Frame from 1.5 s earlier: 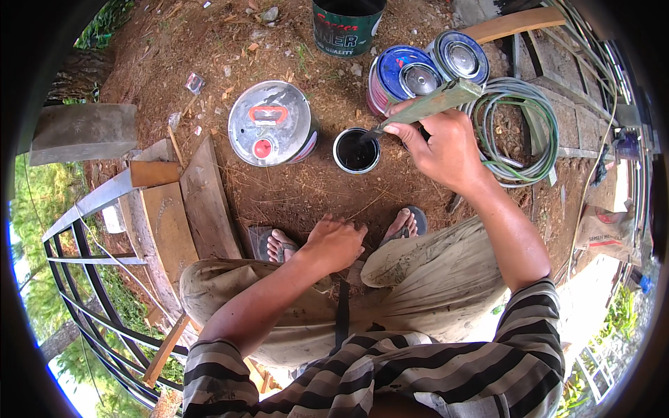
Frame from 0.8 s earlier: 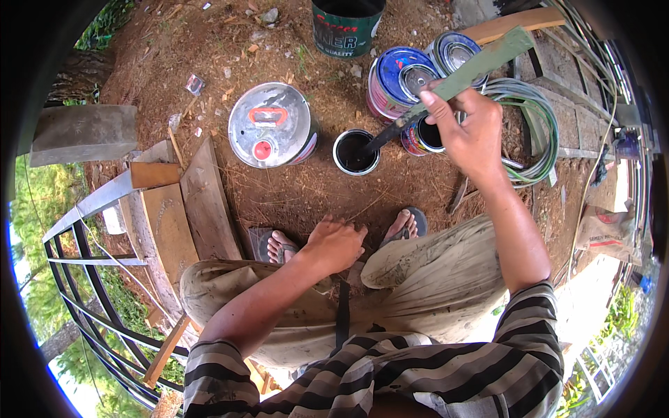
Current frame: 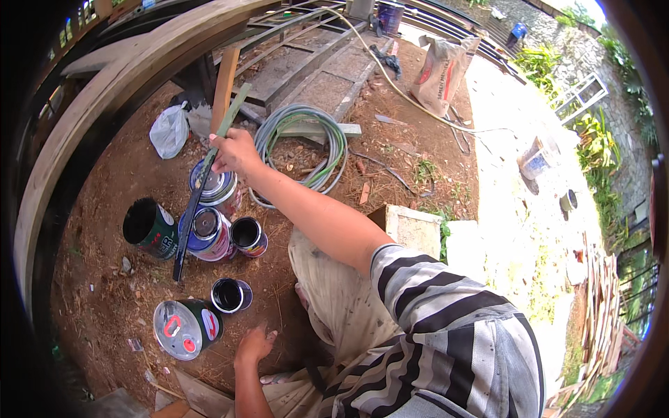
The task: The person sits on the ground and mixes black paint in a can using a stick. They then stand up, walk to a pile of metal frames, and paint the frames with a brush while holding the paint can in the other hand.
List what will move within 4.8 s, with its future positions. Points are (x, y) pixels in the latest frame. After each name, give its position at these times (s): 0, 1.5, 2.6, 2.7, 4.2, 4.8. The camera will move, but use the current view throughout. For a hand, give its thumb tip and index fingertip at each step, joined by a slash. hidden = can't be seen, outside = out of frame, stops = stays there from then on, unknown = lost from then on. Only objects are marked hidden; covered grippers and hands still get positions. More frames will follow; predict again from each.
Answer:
long green stirring stick: (204, 176) (284, 208) (246, 212) (246, 212) hidden hidden
small open blue can of black paint: (231, 296) (231, 296) (232, 294) (231, 293) outside outside
left hand: (275, 334)/(265, 325) (274, 364)/(268, 361) (255, 297)/(207, 298) (254, 294)/(206, 292) outside (472, 4)/outside
right hand: (212, 137)/(216, 146) (315, 212)/(307, 214) (327, 226)/(313, 210) (312, 260)/(294, 231) (512, 203)/(504, 208) (527, 191)/(524, 201)

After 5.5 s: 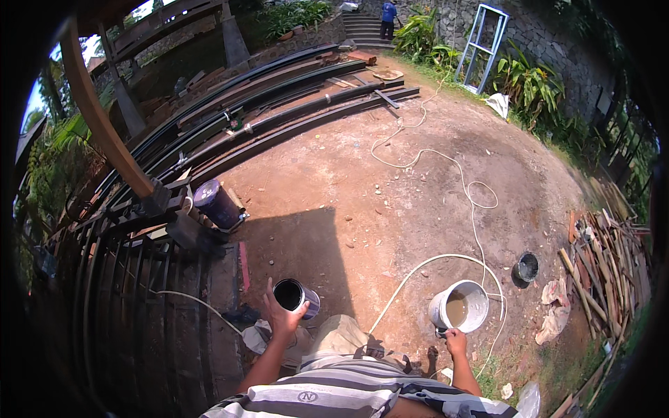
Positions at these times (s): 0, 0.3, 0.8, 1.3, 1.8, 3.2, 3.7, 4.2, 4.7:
small open blue can of black paint: (295, 298) (301, 249) (284, 165) (266, 119) (255, 101) (238, 75) (231, 75) (227, 80) (237, 88)
left hand: (310, 305)/(271, 279) (314, 247)/(279, 227) (294, 155)/(266, 144) (274, 108)/(253, 102) (261, 92)/(245, 88) (241, 68)/(231, 67) (232, 67)/(223, 66) (229, 70)/(217, 73) (234, 82)/(230, 92)
right hand: (448, 335)/(448, 336) (411, 219)/(411, 218) (399, 226)/(401, 229) (376, 153)/(379, 157) (319, 88)/(320, 90) (243, 68)/(246, 73) (232, 68)/(236, 73) (228, 72)/(231, 77) (236, 79)/(234, 85)

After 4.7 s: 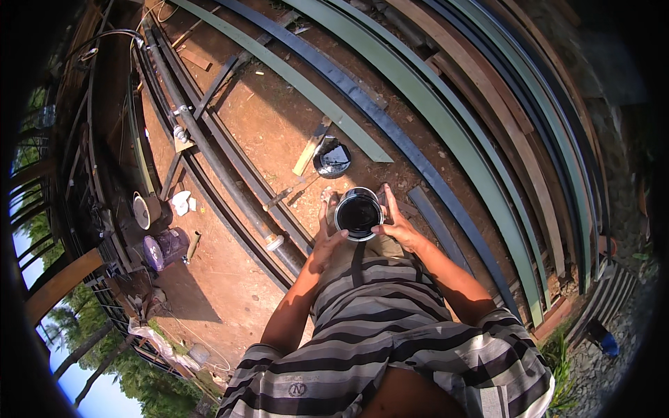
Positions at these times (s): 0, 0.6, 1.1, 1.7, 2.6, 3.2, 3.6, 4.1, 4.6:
small open blue can of black paint: (359, 213) (317, 222) (335, 219) (314, 203) (313, 178) (317, 173) (317, 175) (313, 176) (310, 175)
long-handled mini paint roller: (296, 187) (296, 187) (298, 184) (322, 184) (350, 174) (361, 164) stops
left hand: (346, 232)/(324, 202) (312, 235)/(296, 218) (322, 236)/(309, 224) (309, 212)/(296, 202) (308, 184)/(294, 182) (320, 171)/(289, 177) (320, 173)/(289, 178) (317, 173)/(285, 178) (314, 172)/(284, 175)
right hand: (373, 232)/(388, 186) (313, 187)/(309, 176) (288, 210)/(280, 201) (326, 214)/(317, 204) (352, 186)/(352, 182) (364, 178)/(366, 173) stops

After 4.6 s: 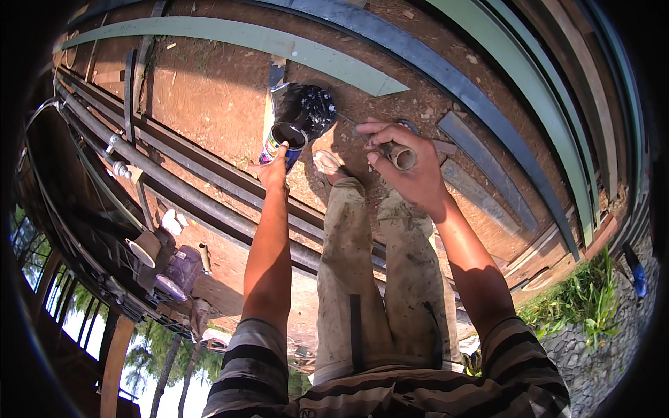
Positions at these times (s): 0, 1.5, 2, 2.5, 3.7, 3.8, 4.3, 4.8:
small open blue can of black paint: (284, 146) (287, 161) (282, 163) (283, 164) (278, 173) (277, 174) (278, 170) (271, 174)
long-handled mini paint roller: (358, 125) (349, 145) (361, 158) (368, 172) (370, 180) (369, 179) (361, 192) (361, 197)
left hand: (288, 143)/(250, 161) (270, 187)/(274, 162) (272, 186)/(273, 164) (272, 188)/(274, 166) (266, 200)/(267, 177) (265, 200)/(265, 176) (268, 195)/(261, 170) (256, 204)/(254, 172)
right hand: (374, 156)/(375, 146) (366, 180)/(367, 169) (391, 196)/(385, 171) (406, 229)/(401, 192) (413, 248)/(420, 235) (412, 249)/(421, 233) (391, 252)/(396, 230) (393, 255)/(399, 235)

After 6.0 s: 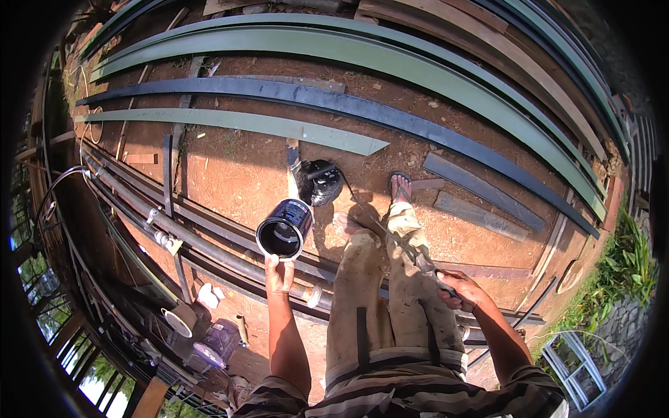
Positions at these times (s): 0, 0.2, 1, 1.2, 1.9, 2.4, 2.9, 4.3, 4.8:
small open blue can of black paint: (284, 231) (286, 222) (427, 142) (448, 143) (459, 166) (472, 160) (476, 161) (484, 159) (489, 152)
long-handled mini paint roller: (387, 232) (430, 201) (528, 120) (523, 114) (514, 127) (497, 115) (513, 128) (488, 110) (509, 104)
left hand: (276, 257)/(273, 234) (277, 251)/(272, 227) (432, 164)/(410, 144) (453, 163)/(429, 146) (467, 189)/(420, 164) (477, 176)/(433, 159) (479, 176)/(438, 159) (488, 172)/(449, 156) (494, 165)/(453, 148)
right hand: (440, 275)/(433, 275) (480, 270)/(470, 271) (561, 153)/(557, 138) (562, 145)/(554, 135) (552, 170)/(548, 152) (527, 160)/(525, 143) (540, 177)/(540, 161) (523, 159)/(520, 142) (553, 137)/(548, 125)

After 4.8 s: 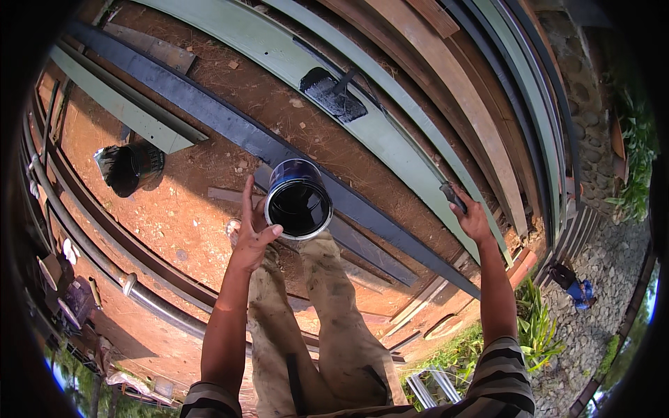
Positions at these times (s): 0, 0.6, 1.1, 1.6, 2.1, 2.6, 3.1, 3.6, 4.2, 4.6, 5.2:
small open blue can of black paint: (298, 201) (296, 184) (301, 190) (295, 211) (288, 218) (276, 229) (272, 231) (280, 221) (323, 207) (306, 196) (311, 199)
long-handled mini paint roller: (402, 136) (407, 140) (388, 130) (324, 74) (418, 163) (308, 61) (311, 80) (296, 125) (347, 199) (280, 123) (383, 213)
left hand: (284, 228)/(250, 177) (287, 216)/(243, 171) (291, 227)/(243, 176) (288, 253)/(236, 200) (278, 261)/(229, 208) (270, 271)/(223, 223) (267, 274)/(219, 222) (271, 263)/(242, 212) (315, 243)/(293, 196) (300, 235)/(277, 192) (301, 239)/(281, 195)
right hand: (452, 204)/(453, 186) (469, 210)/(465, 194) (446, 190)/(442, 171) (387, 130)/(382, 110) (470, 218)/(467, 195) (370, 114)/(365, 94) (356, 140)/(363, 121) (327, 197)/(334, 189) (372, 267)/(378, 257) (311, 200)/(315, 192) (407, 285)/(412, 274)

